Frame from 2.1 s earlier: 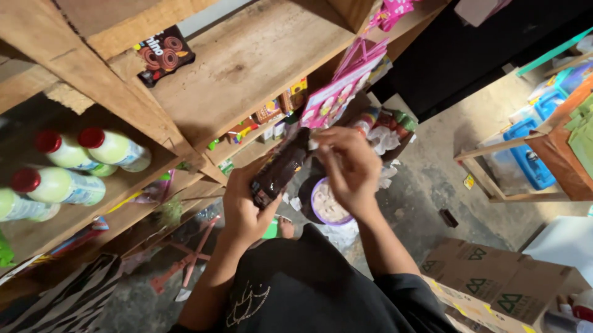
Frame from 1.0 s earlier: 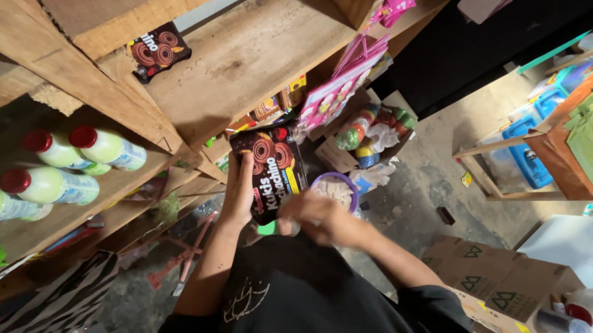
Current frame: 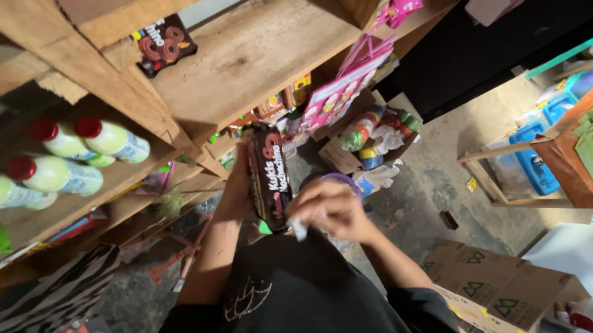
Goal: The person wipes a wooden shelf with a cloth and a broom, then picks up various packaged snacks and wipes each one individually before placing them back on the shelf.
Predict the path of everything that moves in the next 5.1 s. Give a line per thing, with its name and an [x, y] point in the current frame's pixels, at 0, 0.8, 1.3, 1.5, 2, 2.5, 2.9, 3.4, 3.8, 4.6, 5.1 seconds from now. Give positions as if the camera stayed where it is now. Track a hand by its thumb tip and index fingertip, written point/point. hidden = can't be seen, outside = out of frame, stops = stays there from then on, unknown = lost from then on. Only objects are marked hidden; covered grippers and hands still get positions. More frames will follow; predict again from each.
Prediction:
dark brown Kukis Mochachino cookie pack: [270, 176] [279, 178] [298, 161] [301, 168] [287, 180] [246, 198] [232, 212] [209, 205] [165, 228] hidden hidden
small white wiping cloth: [297, 227] [300, 178] [308, 201] [300, 210] [279, 232] [249, 246] [244, 264] [237, 248] [233, 239] [291, 202] [339, 186]
left hand: [240, 144]/[268, 141] [271, 150]/[296, 144] [303, 122]/[297, 121] [317, 127]/[312, 114] [305, 138]/[299, 131] [255, 158]/[250, 149] [226, 173]/[228, 161] [180, 188]/[174, 173] [175, 239]/[149, 228] [182, 198]/[170, 189] [195, 25]/[173, 26]
right hand: [306, 207]/[298, 204] [310, 184]/[309, 173] [324, 202]/[308, 182] [311, 207]/[304, 183] [295, 218]/[288, 200] [264, 229]/[256, 212] [255, 244]/[250, 221] [233, 224]/[225, 201] [218, 224]/[220, 228] [300, 190]/[290, 187] [347, 179]/[339, 173]

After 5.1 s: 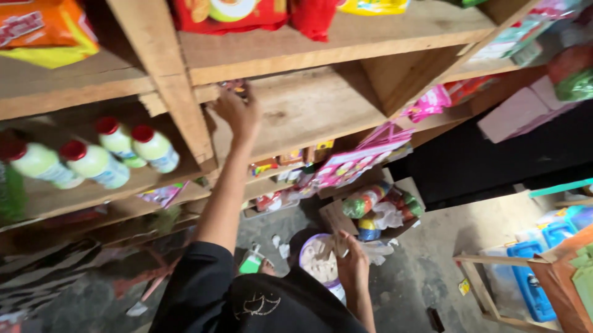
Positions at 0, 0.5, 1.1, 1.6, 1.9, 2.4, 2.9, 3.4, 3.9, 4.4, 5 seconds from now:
dark brown Kukis Mochachino cookie pack: [235, 90] [252, 86] [322, 187] [311, 196] [309, 196] [310, 209] [305, 209] [297, 215] [280, 203] [300, 206] [300, 213]
small white wiping cloth: [340, 245] [351, 251] [364, 208] [307, 227] [340, 204] [336, 199] [309, 206] [288, 271] [293, 270] [298, 244] [305, 213]
left hand: [251, 84]/[232, 81] [254, 71]/[221, 60] [307, 187]/[312, 171] [295, 200]/[300, 181] [296, 212]/[295, 190] [316, 231]/[303, 207] [303, 234]/[296, 200] [281, 201]/[285, 188] [260, 186]/[266, 174] [270, 193]/[294, 193] [300, 233]/[293, 193]
right hand: [349, 241]/[342, 233] [365, 246]/[354, 238] [371, 216]/[386, 198] [314, 233]/[312, 223] [341, 215]/[349, 207] [335, 202]/[343, 201] [301, 226]/[300, 216] [297, 268]/[291, 257] [302, 258]/[294, 254] [283, 256]/[275, 242] [311, 214]/[309, 207]

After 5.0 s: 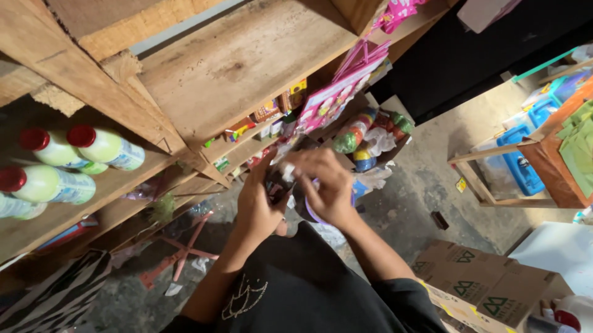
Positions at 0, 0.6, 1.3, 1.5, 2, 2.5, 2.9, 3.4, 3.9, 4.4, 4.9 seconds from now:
dark brown Kukis Mochachino cookie pack: [283, 171] [273, 170] [254, 166] [272, 174] [282, 199] [224, 201] [198, 220] [177, 239] [158, 227] [102, 301] [129, 324]
small white wiping cloth: [287, 172] [298, 146] [286, 211] [307, 169] [285, 172] [276, 245] [221, 261] [221, 245] [221, 223] hidden hidden
left hand: [288, 191]/[270, 151] [283, 184]/[252, 153] [229, 157]/[255, 162] [244, 157]/[273, 154] [228, 182]/[272, 154] [163, 191]/[196, 155] [153, 222]/[184, 196] [142, 236]/[125, 232] [184, 246]/[151, 234] [133, 318]/[131, 295] outside/[146, 315]
right hand: [294, 171]/[290, 164] [307, 167]/[303, 161] [297, 206]/[288, 201] [309, 182]/[304, 174] [291, 169]/[288, 160] [271, 228]/[260, 227] [220, 250]/[204, 249] [215, 259]/[205, 236] [210, 237]/[212, 223] [176, 250]/[163, 243] [162, 260]/[157, 257]

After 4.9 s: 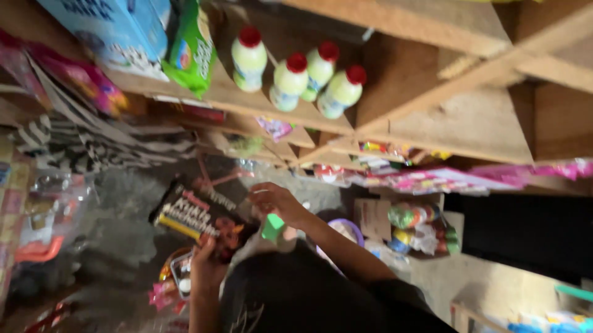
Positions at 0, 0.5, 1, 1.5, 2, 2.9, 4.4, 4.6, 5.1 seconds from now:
dark brown Kukis Mochachino cookie pack: [202, 219] [182, 245] [213, 224] [239, 190] [248, 190] [260, 186] [273, 186] [269, 187] [266, 189]
green hand broom with wooden handle: [246, 146] [247, 151] [313, 201] [539, 123] [476, 106] [473, 180] [411, 100] [451, 205] [592, 153]
left hand: [211, 241]/[215, 224] [196, 256]/[198, 241] [219, 235]/[221, 220] [240, 213]/[240, 198] [247, 218]/[253, 192] [255, 214]/[258, 192] [265, 206]/[270, 191] [264, 210]/[269, 194] [259, 215]/[267, 197]
right hand: [260, 195]/[254, 189] [275, 175]/[270, 166] [357, 247]/[359, 234] [549, 183]/[553, 172] [542, 152]/[534, 134] [585, 248]/[569, 224] [466, 164]/[460, 161] [568, 257]/[554, 232] [582, 226]/[586, 212]

